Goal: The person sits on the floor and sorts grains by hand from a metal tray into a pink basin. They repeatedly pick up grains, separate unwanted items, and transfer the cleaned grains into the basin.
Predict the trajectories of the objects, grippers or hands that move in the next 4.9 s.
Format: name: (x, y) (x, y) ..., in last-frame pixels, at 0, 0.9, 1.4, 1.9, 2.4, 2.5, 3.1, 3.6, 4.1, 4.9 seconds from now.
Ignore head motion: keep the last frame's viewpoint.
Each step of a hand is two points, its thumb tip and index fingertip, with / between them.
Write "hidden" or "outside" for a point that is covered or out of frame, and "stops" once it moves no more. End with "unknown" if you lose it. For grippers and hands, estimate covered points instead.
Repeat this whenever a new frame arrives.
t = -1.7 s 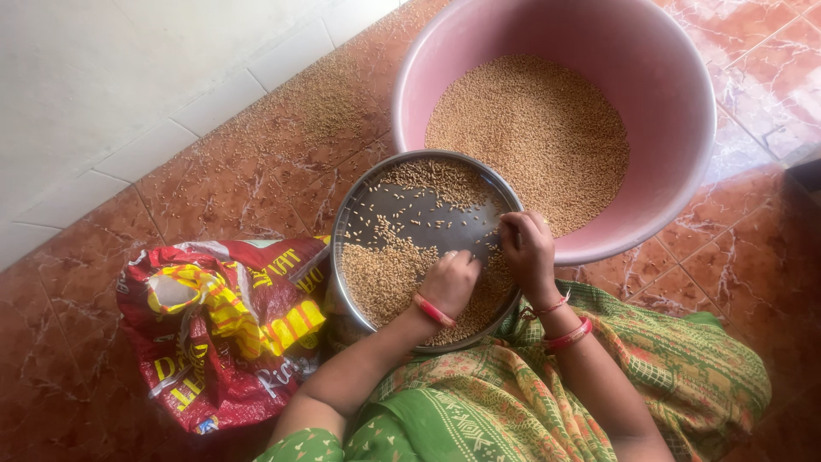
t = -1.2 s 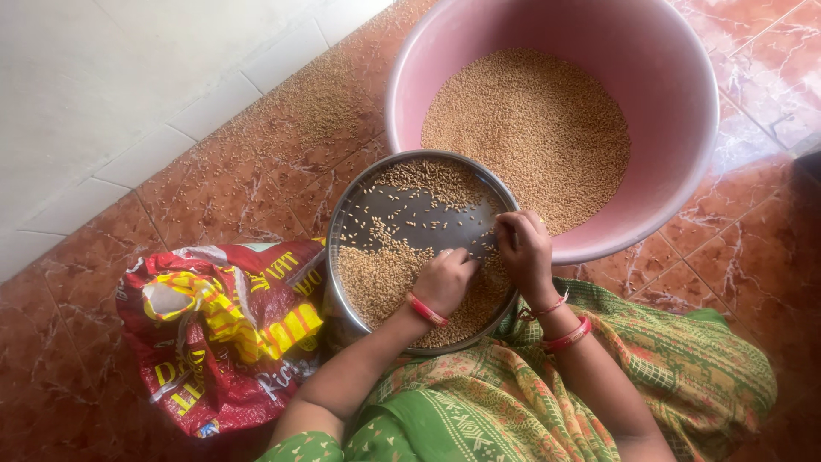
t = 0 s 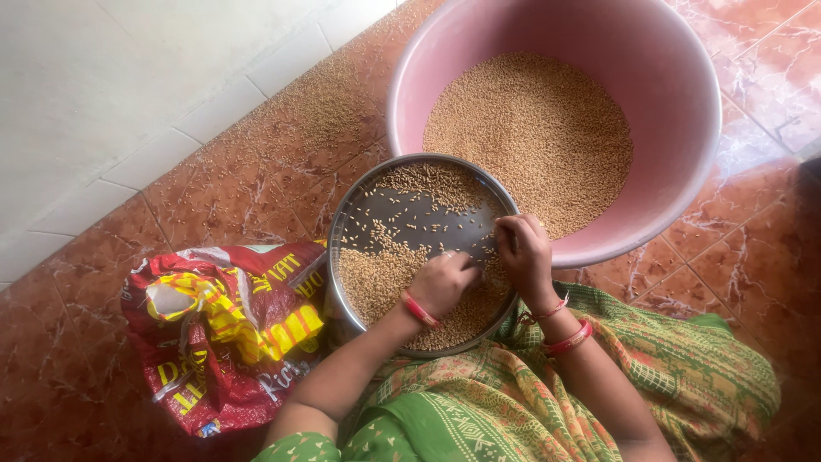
left hand: (470, 273)/(471, 272) (452, 258)/(449, 256) (451, 263)/(448, 262) (453, 262)/(454, 260) (465, 269)/(458, 267) (465, 271)/(458, 268) (365, 205)/(367, 199) (379, 235)/(374, 235) (379, 234)/(378, 231) (302, 186)/(288, 168)

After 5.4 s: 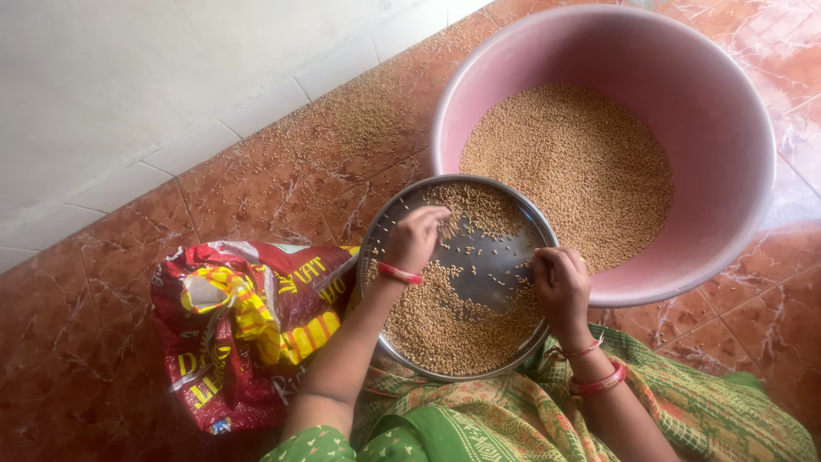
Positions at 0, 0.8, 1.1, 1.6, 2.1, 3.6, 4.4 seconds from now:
left hand: (438, 220)/(446, 213) (419, 246)/(423, 242) (423, 232)/(417, 220) (446, 228)/(444, 220) (502, 243)/(504, 234) (398, 271)/(394, 251) (412, 263)/(406, 264)
right hand: (536, 256)/(539, 253) (536, 255)/(539, 252) (537, 255)/(540, 252) (538, 255)/(541, 252) (535, 256)/(539, 253) (536, 255)/(531, 243) (493, 279)/(491, 273)

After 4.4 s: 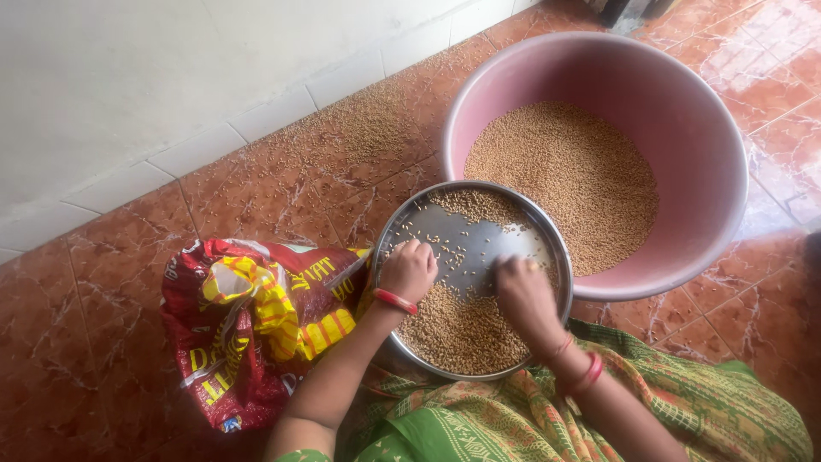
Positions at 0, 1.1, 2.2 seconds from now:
left hand: (432, 259)/(426, 260) (435, 260)/(434, 260) (387, 198)/(381, 171)
right hand: (511, 273)/(507, 268) (492, 277)/(495, 278) (527, 265)/(534, 262)

